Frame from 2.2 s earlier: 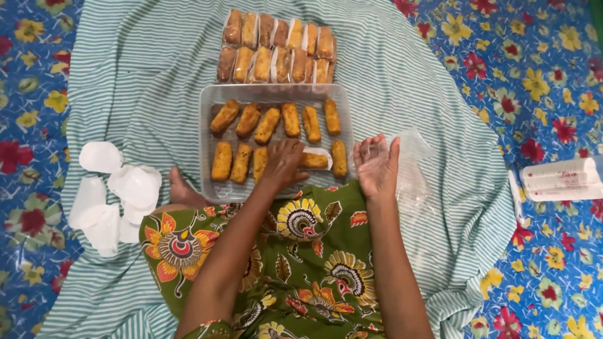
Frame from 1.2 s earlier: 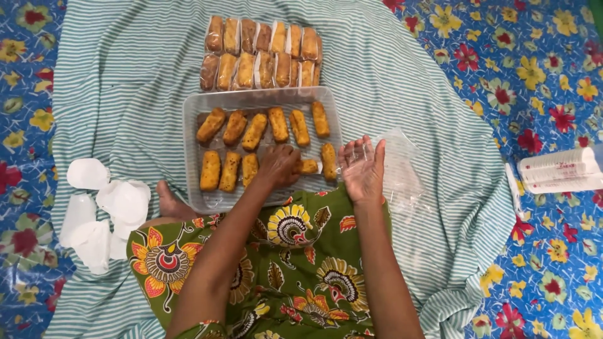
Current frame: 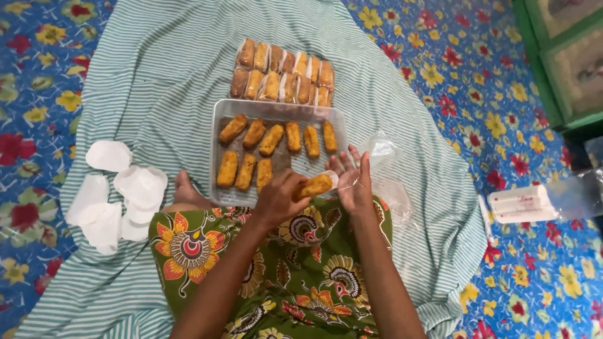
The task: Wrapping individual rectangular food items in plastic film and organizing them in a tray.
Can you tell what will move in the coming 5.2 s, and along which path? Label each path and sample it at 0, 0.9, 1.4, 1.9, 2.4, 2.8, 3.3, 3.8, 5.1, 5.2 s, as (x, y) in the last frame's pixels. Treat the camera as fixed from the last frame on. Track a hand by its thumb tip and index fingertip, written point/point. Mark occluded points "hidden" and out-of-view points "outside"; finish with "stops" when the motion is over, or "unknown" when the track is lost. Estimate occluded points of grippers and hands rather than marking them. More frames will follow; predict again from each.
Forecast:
golden fried snack on white paper liner: (316, 186) (318, 178) (321, 174) (326, 169) (321, 162) (315, 158) (312, 163) stops
clear plastic wrapper: (350, 177) (331, 168) (332, 165) (332, 163) (326, 157) (319, 155) (316, 160) stops
left hand: (308, 198)/(307, 181) (316, 191)/(308, 177) (313, 196)/(308, 173) (313, 188)/(310, 175) (307, 184)/(301, 178) (302, 184)/(281, 161) (305, 194)/(299, 170) (302, 191)/(303, 182) (298, 182)/(295, 186) (297, 182)/(292, 188)
right hand: (367, 155)/(350, 148) (338, 161)/(325, 152) (338, 159)/(330, 152) (331, 160)/(324, 150) (311, 164)/(308, 153) (300, 171)/(300, 159) (287, 179)/(298, 194) (345, 149)/(309, 141) (314, 159)/(307, 147) (312, 160)/(306, 148)

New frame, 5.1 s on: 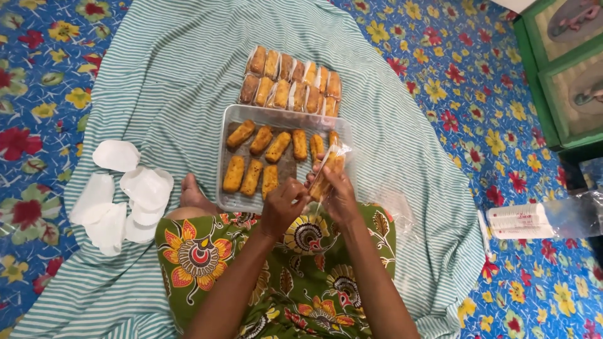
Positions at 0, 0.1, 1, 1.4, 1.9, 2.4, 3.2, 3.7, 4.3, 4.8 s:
golden fried snack on white paper liner: (328, 172) (328, 172) (329, 172) (342, 172) (325, 207) (320, 210) (326, 213) (326, 221) (322, 215) (321, 206)
clear plastic wrapper: (331, 169) (330, 170) (330, 173) (340, 177) (332, 213) (324, 212) (327, 213) (327, 221) (323, 215) (323, 208)
left hand: (308, 190)/(305, 194) (307, 190)/(301, 196) (306, 189)/(298, 201) (325, 216)/(317, 221) (315, 195)/(309, 175) (316, 196)/(316, 193) (316, 197)/(313, 199) (311, 201)/(305, 207) (307, 200)/(301, 200) (302, 188)/(306, 188)
right hand: (325, 169)/(319, 156) (324, 169)/(318, 157) (316, 178)/(316, 167) (334, 173)/(328, 171) (327, 214)/(321, 211) (325, 219)/(315, 208) (339, 211)/(342, 210) (337, 220)/(345, 224) (332, 213)/(341, 217) (336, 205)/(330, 199)

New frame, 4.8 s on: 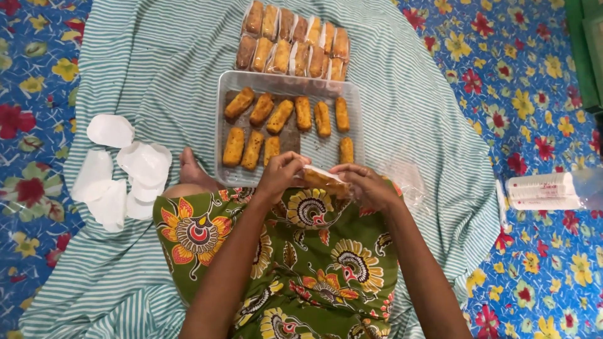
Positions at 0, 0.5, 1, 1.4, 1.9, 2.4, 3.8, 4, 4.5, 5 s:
golden fried snack on white paper liner: (324, 180) (324, 172) (317, 169) (312, 174) (320, 193) (321, 188) (337, 153) (339, 153) (334, 153) (332, 151)
clear plastic wrapper: (327, 182) (330, 177) (324, 175) (319, 182) (323, 202) (322, 198) (335, 155) (338, 155) (331, 156) (330, 157)
left hand: (304, 161)/(309, 161) (320, 185)/(323, 143) (310, 180)/(309, 154) (304, 180)/(304, 154) (316, 199)/(319, 177) (309, 165)/(307, 153) (310, 167)/(314, 154) (308, 169)/(311, 156) (309, 173)/(311, 157) (317, 170)/(320, 165)
right hand: (340, 178)/(334, 172) (341, 173)/(332, 167) (360, 165)/(340, 170) (364, 178)/(349, 179) (317, 195)/(313, 171) (310, 198)/(308, 173) (334, 166)/(347, 144) (330, 169)/(347, 144) (322, 175)/(344, 140) (318, 172)/(346, 138)

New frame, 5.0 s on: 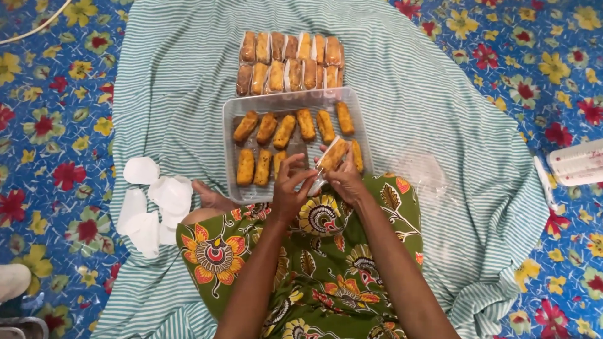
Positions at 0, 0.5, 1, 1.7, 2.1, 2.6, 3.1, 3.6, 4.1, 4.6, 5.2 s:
left hand: (317, 175)/(318, 170) (321, 172)/(320, 172) (327, 179)/(322, 180) (315, 186)/(312, 190) (316, 185)/(312, 179) (316, 182)/(323, 177) (327, 180)/(324, 173) (321, 176)/(318, 178) stops
right hand: (322, 178)/(346, 139) (324, 172)/(356, 139) (324, 171)/(356, 139) (326, 173)/(360, 141) (324, 176)/(359, 142) (325, 175)/(354, 139) (341, 165)/(355, 138) (335, 174)/(353, 140) (324, 178)/(355, 140) (323, 180)/(349, 139) (341, 152)/(332, 152)

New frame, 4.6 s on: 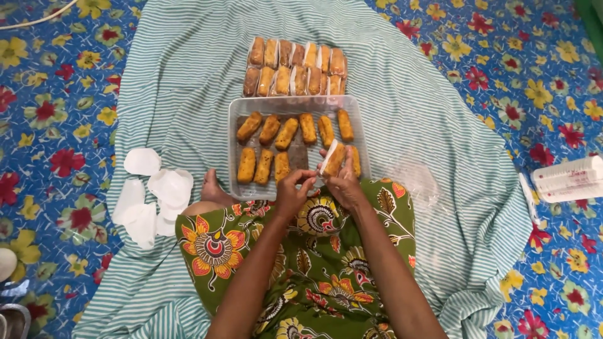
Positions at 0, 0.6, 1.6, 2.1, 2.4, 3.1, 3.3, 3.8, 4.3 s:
golden fried snack on white paper liner: (334, 160) (330, 161) (321, 168) (317, 172) (313, 173) (307, 181) stops
clear plastic wrapper: (333, 161) (329, 163) (320, 168) (317, 171) (312, 171) (307, 180) stops
left hand: (315, 180)/(315, 175) (316, 177)/(318, 176) (314, 173)/(309, 175) (303, 167)/(300, 160) (296, 165)/(295, 157) (291, 162)/(292, 162) (288, 158)/(294, 160) (289, 162)/(300, 158) (287, 166)/(290, 166)
right hand: (323, 181)/(350, 144) (341, 156)/(332, 155) (319, 165)/(319, 154) (313, 172)/(315, 155) (306, 193)/(316, 159) (302, 213)/(304, 173) (305, 211)/(302, 173) (307, 208)/(303, 168) (309, 208)/(303, 165)

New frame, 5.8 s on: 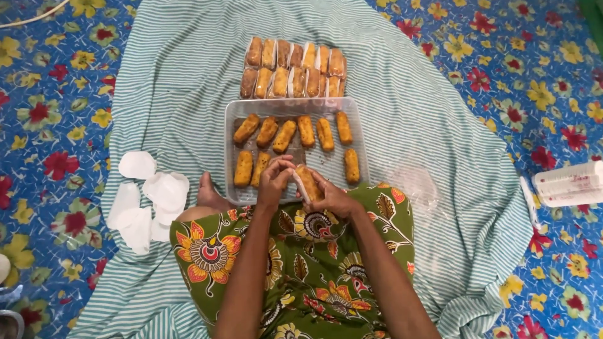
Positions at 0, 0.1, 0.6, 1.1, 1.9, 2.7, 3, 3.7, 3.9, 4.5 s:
left hand: (293, 171)/(295, 168) (292, 170)/(294, 168) (292, 163)/(294, 160) (287, 160)/(289, 160) (292, 167)/(294, 162) (291, 165)/(294, 162) (295, 166)/(296, 164) (312, 173)/(299, 152) (301, 163)/(291, 149) (303, 169)/(289, 153)

